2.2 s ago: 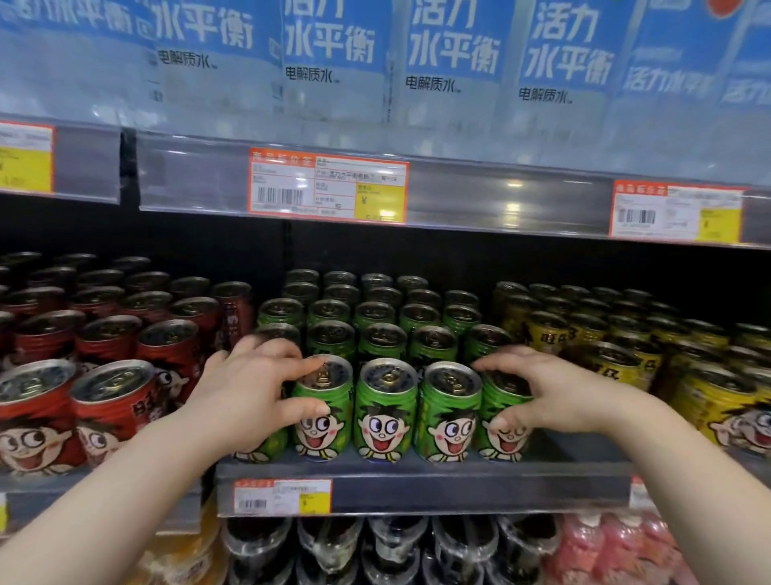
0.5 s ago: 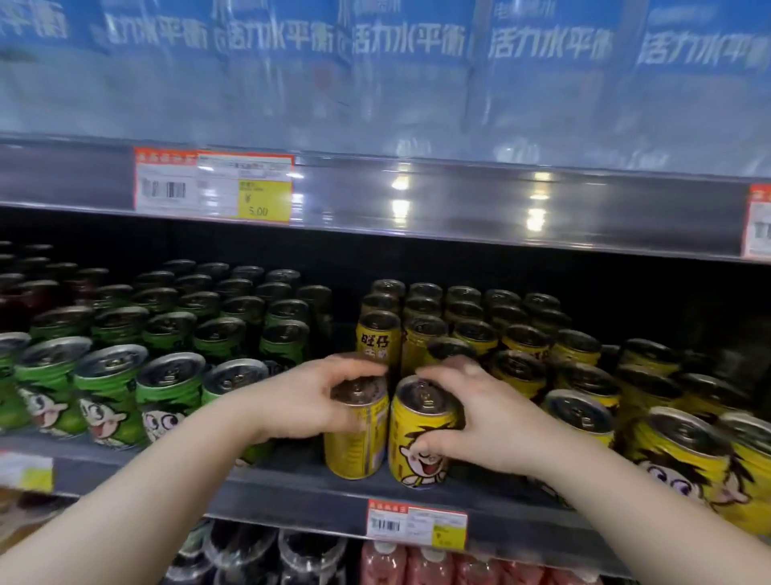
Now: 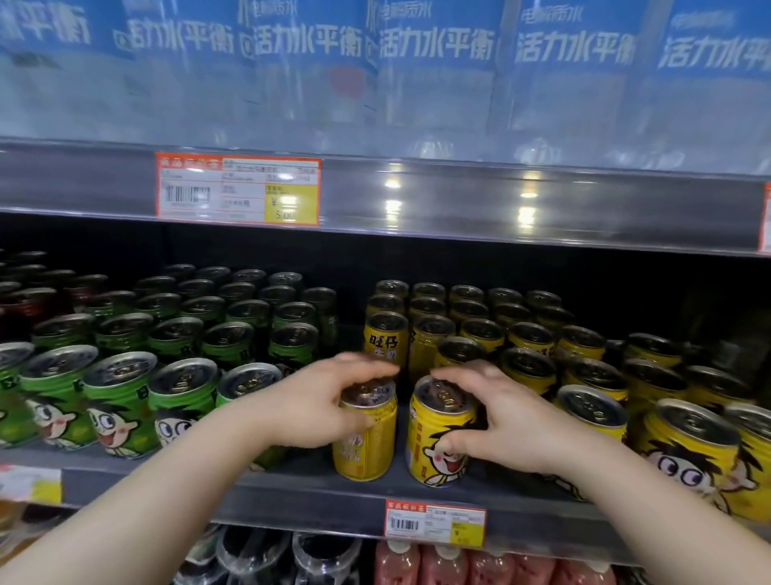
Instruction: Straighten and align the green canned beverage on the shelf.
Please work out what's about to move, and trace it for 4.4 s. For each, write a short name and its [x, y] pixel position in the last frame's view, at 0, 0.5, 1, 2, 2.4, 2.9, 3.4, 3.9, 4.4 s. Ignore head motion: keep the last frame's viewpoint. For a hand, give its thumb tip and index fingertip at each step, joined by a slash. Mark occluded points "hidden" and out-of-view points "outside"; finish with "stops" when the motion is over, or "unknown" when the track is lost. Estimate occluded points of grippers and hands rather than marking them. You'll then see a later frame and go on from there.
yellow cartoon-face can: [441, 432] [439, 430] [442, 434] [443, 432] [442, 430] [438, 373] stops
yellow cartoon-face can: [528, 374] [528, 374] [528, 374] [528, 374] [528, 374] [528, 374] [490, 414] [493, 409] [491, 382]
left hand: [387, 424]/[408, 362] [398, 425]/[400, 353] [413, 429]/[415, 365] [397, 340]/[395, 328] [412, 457]/[404, 354] [411, 456]/[406, 355] [436, 428]/[423, 345] stops
right hand: [433, 442]/[421, 362] [429, 441]/[422, 359] [432, 447]/[421, 364] [389, 365]/[389, 341] [442, 448]/[426, 371] [456, 357]/[463, 323] [496, 424]/[474, 348] [484, 405]/[484, 344] [493, 381]/[509, 329]

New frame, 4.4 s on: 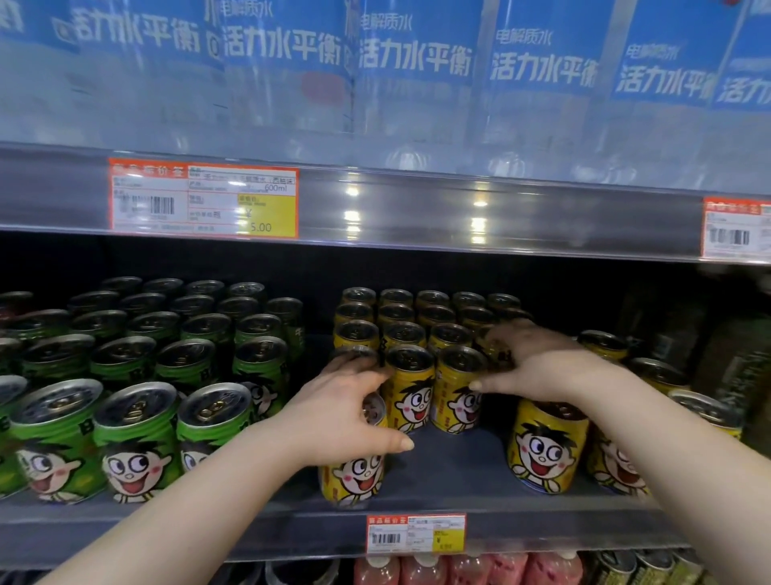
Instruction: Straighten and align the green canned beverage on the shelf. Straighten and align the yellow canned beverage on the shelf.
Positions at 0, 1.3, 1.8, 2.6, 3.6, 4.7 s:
yellow cartoon-face can: [548, 444] [423, 439] [431, 438] [437, 443] hidden [453, 431]
yellow cartoon-face can: hidden [547, 401] [520, 376] stops
yellow cartoon-face can: [624, 458] [624, 458] [624, 458] [508, 434] [487, 442] [498, 451]
yellow cartoon-face can: [705, 420] [705, 420] [705, 420] [705, 420] [601, 448] [580, 446]
yellow cartoon-face can: hidden hidden hidden [637, 395] [637, 395] [622, 403]
left hand: [413, 441]/[398, 357] [451, 431]/[422, 342] [453, 452]/[426, 360] [453, 435]/[409, 394] [520, 429]/[517, 372] [573, 440]/[557, 372]
right hand: [466, 385]/[477, 333] [534, 407]/[542, 353] [539, 382]/[546, 342] [502, 440]/[496, 369] [585, 450]/[588, 387] [570, 397]/[551, 347]

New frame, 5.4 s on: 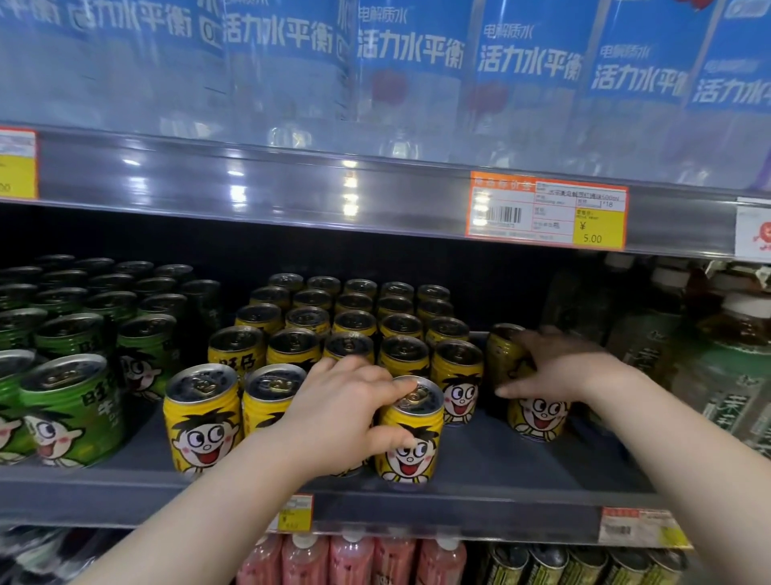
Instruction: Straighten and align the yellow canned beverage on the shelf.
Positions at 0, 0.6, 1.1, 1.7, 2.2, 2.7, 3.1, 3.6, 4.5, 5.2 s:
yellow cartoon-face can: [272, 404] [272, 404] [272, 404] [272, 404] [272, 404] [272, 404] [272, 404] [266, 424] [265, 424] [267, 406]
yellow cartoon-face can: [540, 402] [472, 434] stops
yellow cartoon-face can: [506, 356] [506, 356] [506, 356] [514, 370] [542, 440] [535, 443] [519, 441] stops
left hand: [421, 426]/[426, 359] [421, 425]/[424, 358] [419, 426]/[423, 365] [415, 424]/[420, 371] [418, 432]/[423, 372] [397, 380]/[409, 356] [268, 374]/[249, 349] [215, 431]/[246, 362] [312, 441]/[323, 338] [408, 435]/[392, 356]
right hand: [492, 389]/[504, 331] [469, 460]/[458, 375] [461, 454]/[448, 372] [510, 379]/[508, 335] [541, 456]/[520, 392] [516, 460]/[484, 352] [332, 431]/[330, 357] [266, 421]/[263, 356] [381, 432]/[373, 348] [473, 446]/[451, 368]

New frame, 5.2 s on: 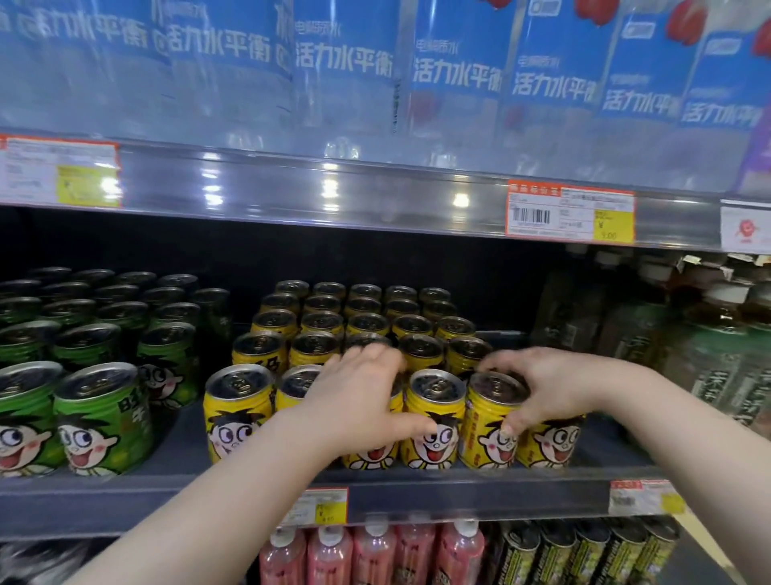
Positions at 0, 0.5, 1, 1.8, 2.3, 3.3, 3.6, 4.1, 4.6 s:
yellow cartoon-face can: [301, 404] [303, 412] [305, 420] hidden hidden hidden hidden hidden hidden
green cartoon-face can: [104, 417] [104, 417] [104, 417] [104, 420] [127, 415] stops
green cartoon-face can: [24, 419] [24, 419] [24, 419] [30, 424] [49, 424] stops
left hand: [440, 423]/[415, 352] [406, 410]/[391, 329] [273, 431]/[268, 350] [63, 417]/[63, 334] [44, 432]/[68, 349] outside/[41, 320] outside/[35, 324] outside/[32, 324] outside
right hand: [497, 431]/[467, 362] [482, 421]/[467, 338] [301, 426]/[300, 358] [61, 419]/[89, 348] [73, 435]/[84, 351] [110, 333]/[146, 322] [130, 341]/[178, 332] [121, 342]/[172, 319] [11, 418]/[74, 353]

